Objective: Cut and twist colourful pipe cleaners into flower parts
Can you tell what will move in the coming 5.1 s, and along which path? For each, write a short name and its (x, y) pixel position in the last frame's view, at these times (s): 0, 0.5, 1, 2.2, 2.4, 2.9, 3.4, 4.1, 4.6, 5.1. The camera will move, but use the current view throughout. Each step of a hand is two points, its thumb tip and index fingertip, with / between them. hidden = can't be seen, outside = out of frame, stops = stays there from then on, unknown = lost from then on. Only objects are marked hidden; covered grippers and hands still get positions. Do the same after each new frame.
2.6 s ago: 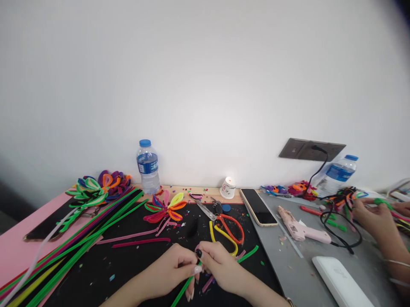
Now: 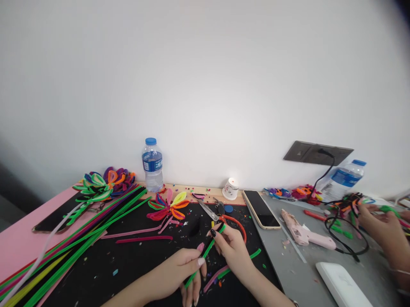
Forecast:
short green pipe cleaner: (204, 257) (197, 261) (202, 244) stops
short black pipe cleaner: (212, 232) (204, 242) (187, 231) (189, 237) (188, 234) (202, 248) (202, 249) (202, 251) (199, 245) (200, 242)
left hand: (206, 255)/(206, 275) (206, 251)/(202, 268) (193, 227)/(189, 236) (195, 231)/(192, 238) (190, 228)/(192, 237) (201, 253)/(200, 271) (199, 256)/(200, 273) (198, 260)/(195, 276) (197, 253)/(196, 254) (195, 247)/(193, 252)
right hand: (214, 231)/(212, 240) (210, 235)/(204, 233) (220, 226)/(219, 211) (206, 243)/(207, 242) (206, 241)/(206, 243) (203, 248)/(206, 248) (200, 256)/(208, 250) (204, 242)/(209, 246) (211, 229)/(215, 238) (210, 229)/(214, 241)

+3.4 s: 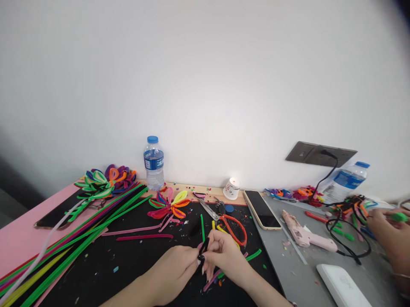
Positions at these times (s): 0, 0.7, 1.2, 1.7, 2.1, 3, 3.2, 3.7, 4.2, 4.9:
short green pipe cleaner: (204, 239) (204, 239) (204, 239) (204, 239) (204, 239) (209, 250) (207, 242) (206, 244) (207, 221) (198, 229)
short black pipe cleaner: (203, 249) (203, 250) (200, 245) (201, 242) (201, 241) (183, 225) (183, 225) (182, 224) (181, 223) (173, 217)
left hand: (200, 256)/(201, 273) (199, 259)/(195, 275) (198, 253)/(197, 253) (196, 246)/(194, 251) (195, 244)/(192, 254) (188, 224)/(191, 239) (189, 224)/(187, 241) (187, 223)/(184, 237) (186, 222)/(185, 235) (180, 217)/(181, 208)
right hand: (200, 256)/(209, 250) (205, 242)/(210, 245) (212, 229)/(216, 238) (212, 229)/(215, 240) (212, 229)/(214, 245) (209, 256)/(209, 259) (212, 248)/(207, 248) (214, 243)/(210, 242) (216, 240)/(213, 240) (216, 236)/(206, 232)

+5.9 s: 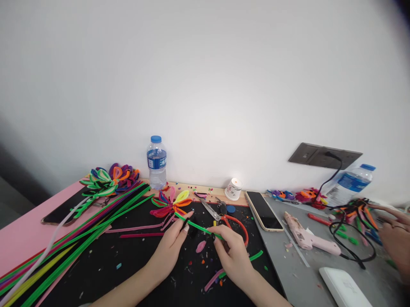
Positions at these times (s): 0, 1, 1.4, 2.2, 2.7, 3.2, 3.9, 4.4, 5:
short green pipe cleaner: (199, 227) (195, 244) (179, 219) (188, 230) (188, 230) (193, 242) (195, 251) (191, 245) (186, 233)
short black pipe cleaner: (183, 224) hidden hidden hidden hidden (187, 235) (185, 249) (183, 245) (180, 238)
left hand: (190, 226)/(195, 215) (194, 230)/(189, 244) (175, 212)/(175, 222) (185, 218)/(186, 227) (185, 218)/(186, 227) (192, 222)/(196, 232) (196, 228)/(206, 236) (193, 224)/(202, 230) (187, 217)/(198, 223)
right hand: (218, 238)/(207, 232) (204, 257)/(202, 256) (214, 236)/(214, 249) (217, 229)/(224, 234) (213, 237)/(214, 219) (223, 224)/(212, 222) (227, 227)/(222, 222) (214, 244)/(208, 241) (224, 226)/(219, 216)

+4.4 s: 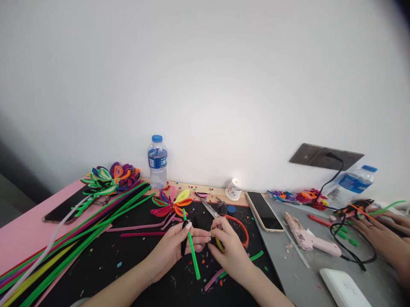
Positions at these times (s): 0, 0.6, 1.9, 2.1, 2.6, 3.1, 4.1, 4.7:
short green pipe cleaner: (192, 245) (187, 233) (200, 247) (201, 244) (198, 245) (201, 258) (203, 266) (203, 242)
left hand: (193, 224)/(202, 230) (187, 217)/(198, 223) (199, 232)/(197, 246) (199, 234)/(199, 254) (198, 236)/(196, 253) (205, 261)/(209, 281) (203, 271)/(198, 286) (198, 247)/(198, 254)
right hand: (214, 243)/(208, 241) (224, 226)/(220, 216) (206, 254)/(201, 255) (206, 253)/(201, 251) (207, 254)/(202, 248) (202, 251)/(207, 253) (204, 252)/(206, 252) (213, 232)/(217, 238)

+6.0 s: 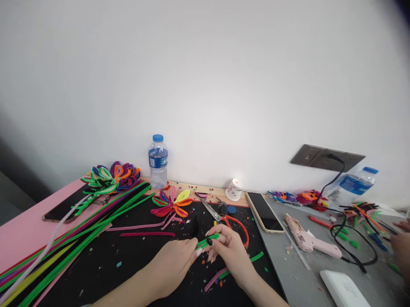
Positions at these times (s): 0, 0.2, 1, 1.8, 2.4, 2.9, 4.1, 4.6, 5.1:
short green pipe cleaner: (204, 243) (206, 242) (204, 239) (206, 240) (206, 237) (207, 237) (205, 227) (205, 232) (211, 266)
left hand: (197, 248)/(194, 260) (198, 249)/(195, 261) (196, 244)/(194, 255) (197, 245)/(195, 258) (197, 243)/(197, 253) (194, 244)/(195, 255) (194, 227)/(192, 241) (196, 228)/(189, 242) (203, 256)/(193, 272)
right hand: (209, 239)/(209, 236) (206, 243)/(207, 240) (216, 229)/(218, 237) (216, 227)/(220, 238) (219, 225)/(222, 237) (219, 225)/(223, 236) (218, 227)/(219, 239) (220, 229)/(215, 231) (202, 260)/(203, 261)

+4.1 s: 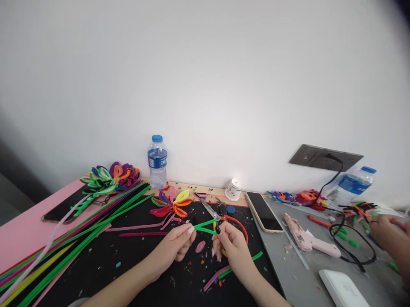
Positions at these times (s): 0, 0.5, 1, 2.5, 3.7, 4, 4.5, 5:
short green pipe cleaner: (204, 227) (204, 232) (210, 266) (208, 261) (209, 248) (214, 251) (215, 247) (214, 243)
left hand: (193, 227)/(191, 240) (195, 228)/(188, 241) (202, 256)/(192, 271) (204, 254)/(200, 275) (202, 245)/(198, 262) (204, 250)/(199, 269) (205, 254)/(202, 273) (202, 254)/(201, 270)
right hand: (217, 227)/(218, 239) (219, 229)/(213, 231) (201, 260)/(202, 260) (201, 254)/(205, 271) (209, 252)/(201, 243) (208, 249)/(204, 251) (206, 252)/(205, 261) (205, 245)/(207, 259)

